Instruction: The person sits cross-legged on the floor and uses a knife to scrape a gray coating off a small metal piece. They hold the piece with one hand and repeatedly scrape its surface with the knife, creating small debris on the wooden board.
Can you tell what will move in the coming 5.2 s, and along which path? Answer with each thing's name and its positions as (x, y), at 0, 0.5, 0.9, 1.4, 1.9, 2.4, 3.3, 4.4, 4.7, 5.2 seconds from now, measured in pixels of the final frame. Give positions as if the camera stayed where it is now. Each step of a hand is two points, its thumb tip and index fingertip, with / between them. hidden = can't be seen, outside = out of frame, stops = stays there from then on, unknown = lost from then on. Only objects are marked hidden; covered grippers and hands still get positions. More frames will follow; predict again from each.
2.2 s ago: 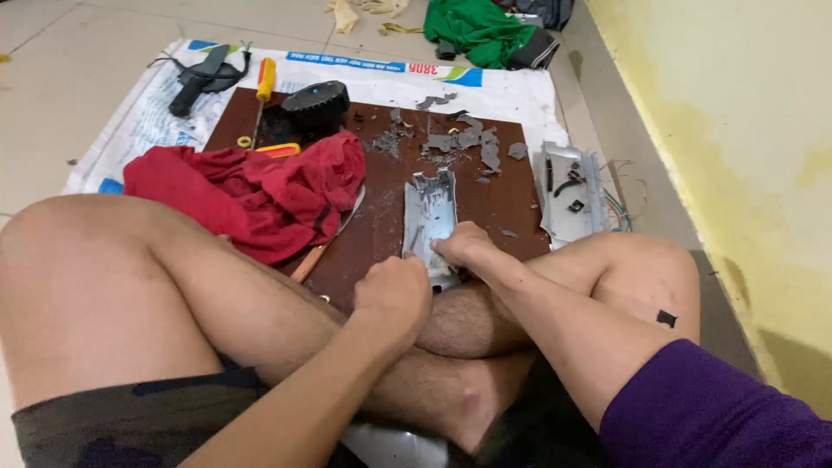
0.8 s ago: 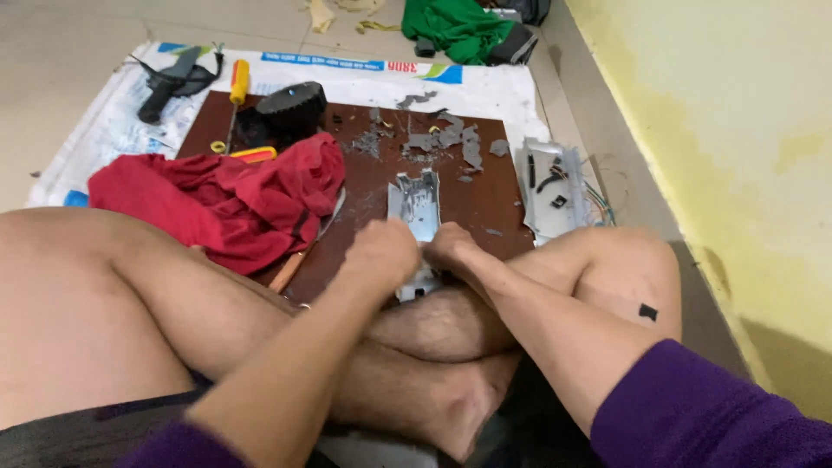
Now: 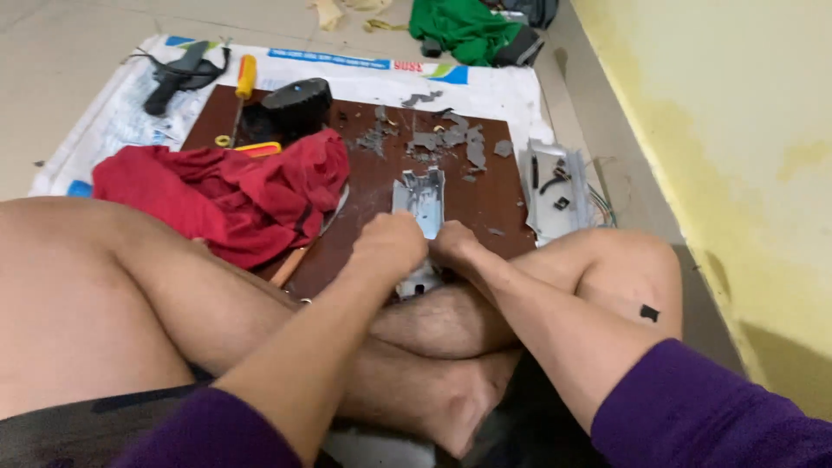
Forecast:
long screwdriver with dark blue handle: (412, 207) (415, 230) (405, 218) (413, 218) (418, 212) (423, 209) (417, 210) (423, 214) (429, 204) (419, 205)
left hand: (405, 234)/(400, 238) (415, 263)/(408, 268) (398, 252)/(397, 253) (409, 249)/(410, 253) (411, 245)/(415, 249) (423, 238)/(422, 246) (401, 230)/(409, 240) (417, 239)/(420, 253) (421, 229)/(422, 240) (410, 230)/(408, 243)
right hand: (419, 244)/(438, 242) (427, 242)/(446, 238) (417, 248)/(441, 248) (420, 241)/(445, 239) (432, 239)/(444, 237) (433, 243)/(442, 241) (431, 247)/(443, 244) (447, 256)/(447, 260) (429, 260)/(431, 261) (438, 242)/(442, 244)

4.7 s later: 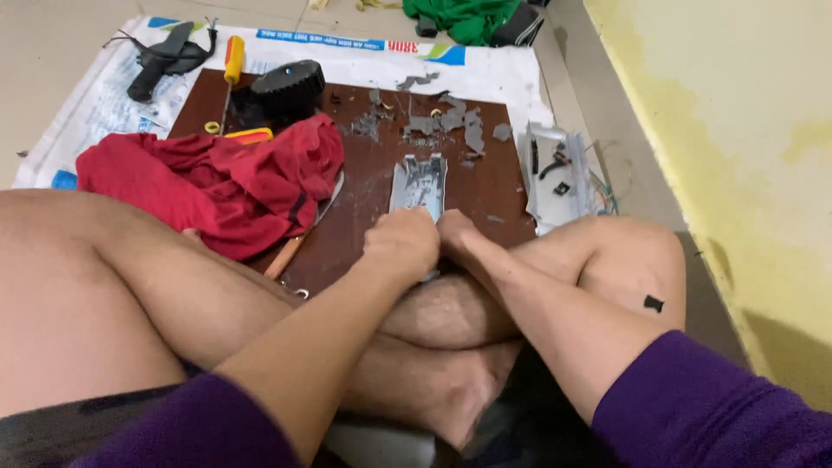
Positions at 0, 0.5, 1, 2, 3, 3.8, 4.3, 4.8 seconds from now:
gray coated metal casing: (419, 199) (417, 205) (414, 200) (406, 199) (406, 207) (400, 173) (412, 186) (408, 178)
left hand: (413, 227)/(414, 238) (402, 229)/(400, 242) (421, 227)/(413, 235) (398, 220)/(399, 235) (410, 240)/(411, 251) (425, 202)/(417, 205) (433, 218)/(420, 224) (414, 228)/(409, 221)
right hand: (422, 257)/(424, 259) (431, 240)/(434, 242) (443, 238)/(441, 240) (433, 238)/(430, 241) (433, 232)/(426, 235) (445, 244)/(443, 247) (440, 250)/(440, 251) (420, 247)/(435, 245)

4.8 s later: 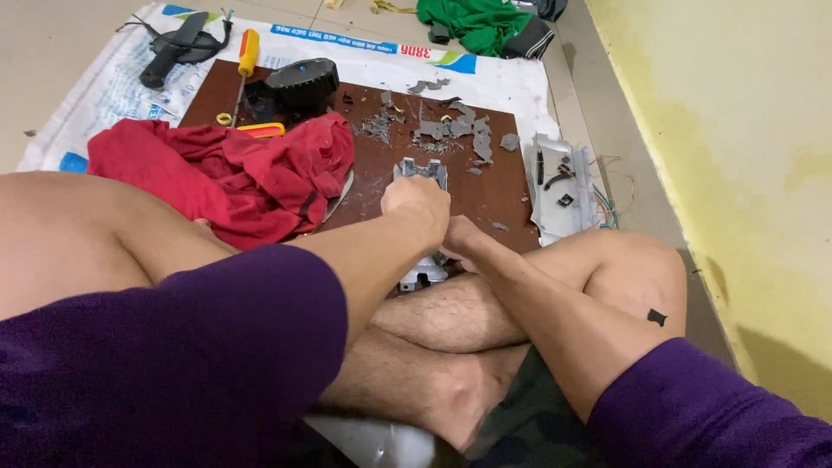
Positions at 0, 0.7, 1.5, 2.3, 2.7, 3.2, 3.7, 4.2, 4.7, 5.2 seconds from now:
gray coated metal casing: (421, 172) (422, 193) (447, 191) (438, 203) (439, 205) (445, 196) (450, 192) (457, 193) (458, 193) (445, 201)
long screwdriver with dark blue handle: hidden (344, 190) (349, 255) stops
red cloth garment: (231, 173) (231, 173) (201, 132) (218, 126) (217, 132) (215, 122) (208, 140) stops
red and black pliers: hidden hidden hidden hidden hidden hidden (255, 201) (405, 194) (416, 205) (389, 210)
orange and blue handled screwdriver: hidden hidden (239, 209) (239, 209) (274, 200) (335, 181) stops
left hand: (427, 221)/(422, 214) (334, 214)/(337, 217) (255, 151)/(231, 150) (241, 151)/(222, 131) (255, 180)/(238, 174) (247, 158)/(228, 165) (298, 205)/(284, 212) (368, 211)/(363, 202) (368, 224)/(358, 212) (348, 231)/(332, 229)
right hand: (428, 241)/(442, 240) (416, 219)/(437, 188) (458, 231)/(468, 167) (441, 240)/(446, 170) (445, 245)/(446, 178) (459, 230)/(449, 168) (470, 224)/(451, 160) (473, 225)/(451, 159) (454, 227)/(458, 159) (438, 235)/(445, 161)

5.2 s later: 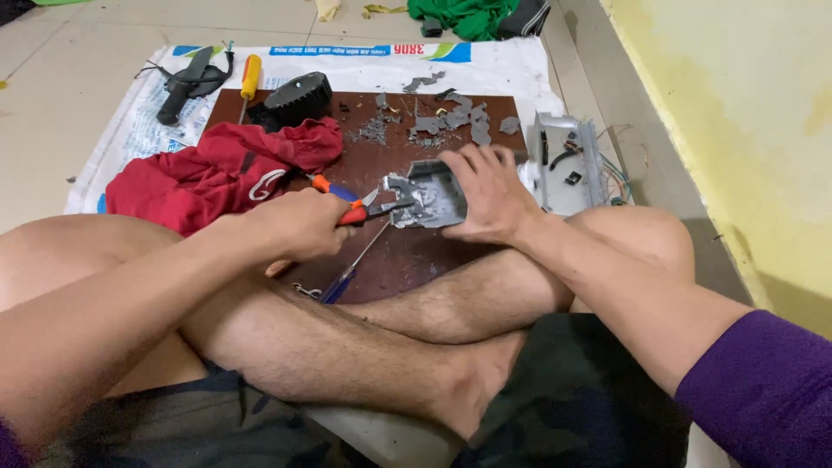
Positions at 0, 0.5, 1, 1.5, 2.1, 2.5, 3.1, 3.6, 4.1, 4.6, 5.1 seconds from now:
gray coated metal casing: (443, 195) (447, 221) (442, 225) (436, 222) (427, 226) (432, 222) (426, 234) stops
long screwdriver with dark blue handle: (354, 265) (354, 265) (357, 250) (369, 236) (375, 232) hidden hidden hidden hidden hidden hidden
red and black pliers: (365, 212) (280, 179) (260, 212) stops
left hand: (348, 238)/(335, 238) (289, 196)/(269, 191) (344, 273)/(338, 263) (362, 270)/(356, 258) (392, 267)/(383, 274) (396, 255)/(401, 268) (364, 283)/(369, 288) (367, 287)/(378, 296) (369, 289)/(380, 290) (389, 289)/(394, 289) (367, 282)/(376, 286)
right hand: (442, 230)/(438, 155) (429, 257)/(448, 186) (410, 253)/(437, 187) (414, 251)/(434, 197) (429, 258)/(437, 207) (439, 247)/(437, 210) (429, 242)/(428, 217) (429, 261)/(430, 212) (431, 263)/(428, 213) (429, 250)/(425, 214) (425, 257)/(425, 212)

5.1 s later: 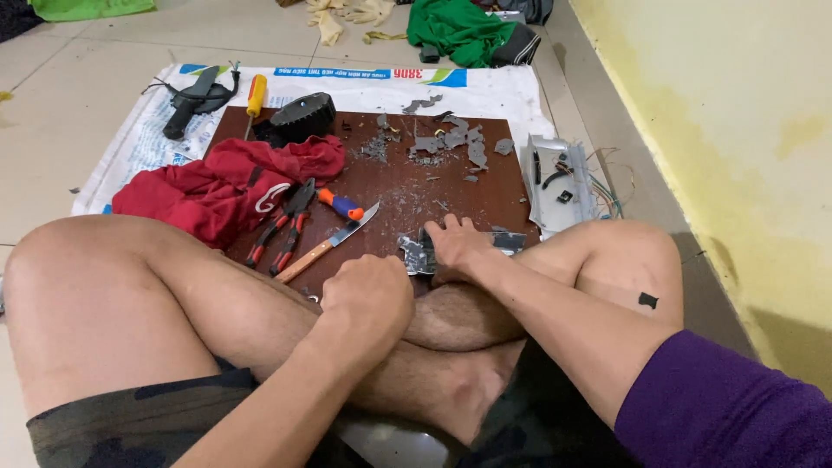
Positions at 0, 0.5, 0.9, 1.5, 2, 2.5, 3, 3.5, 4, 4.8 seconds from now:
left hand: (377, 292)/(385, 296) (378, 303)/(383, 306) (396, 296)/(400, 298) (397, 299)/(402, 293) (389, 297)/(396, 294) (368, 290)/(372, 293) (371, 292)/(377, 298) (385, 283)/(381, 294) (354, 272)/(362, 272) (393, 299)/(397, 301)
right hand: (430, 271)/(430, 229) (434, 276)/(433, 231) (433, 261)/(432, 234) (439, 255)/(432, 227) (430, 273)/(429, 222) (428, 277)/(429, 225) (432, 269)/(434, 223) (430, 273)/(431, 223) (434, 259)/(430, 229) (433, 280)/(432, 226)

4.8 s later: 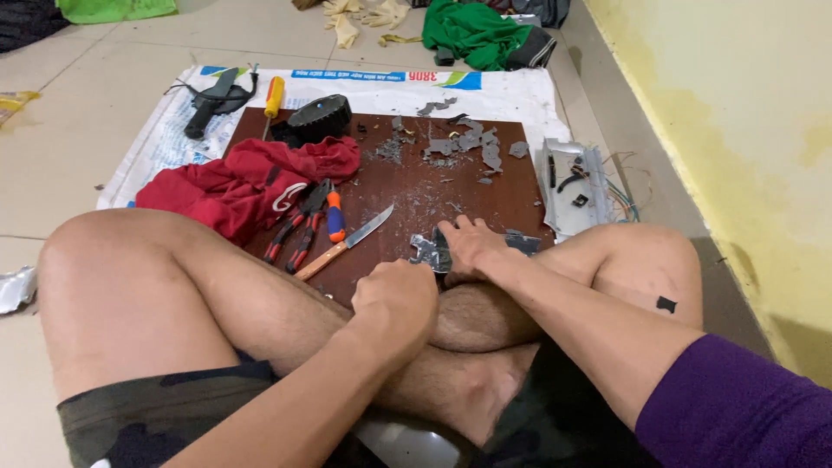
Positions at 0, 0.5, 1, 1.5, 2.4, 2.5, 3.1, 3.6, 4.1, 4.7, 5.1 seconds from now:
left hand: (407, 300)/(411, 302) (405, 303)/(413, 307) (408, 298)/(408, 292) (397, 310)/(400, 280) (393, 250)/(398, 253) (394, 248)/(402, 260) (389, 295)/(398, 301) (386, 287)/(400, 294) (392, 311)/(396, 312) (402, 297)/(406, 295) (401, 291)/(403, 283)
right hand: (446, 282)/(445, 228) (447, 270)/(445, 227) (439, 279)/(444, 226) (443, 278)/(445, 226) (451, 256)/(434, 238) (459, 257)/(441, 230) (447, 276)/(444, 227) (447, 277)/(441, 228) (442, 283)/(441, 227) (444, 278)/(442, 225) (444, 271)/(442, 228)

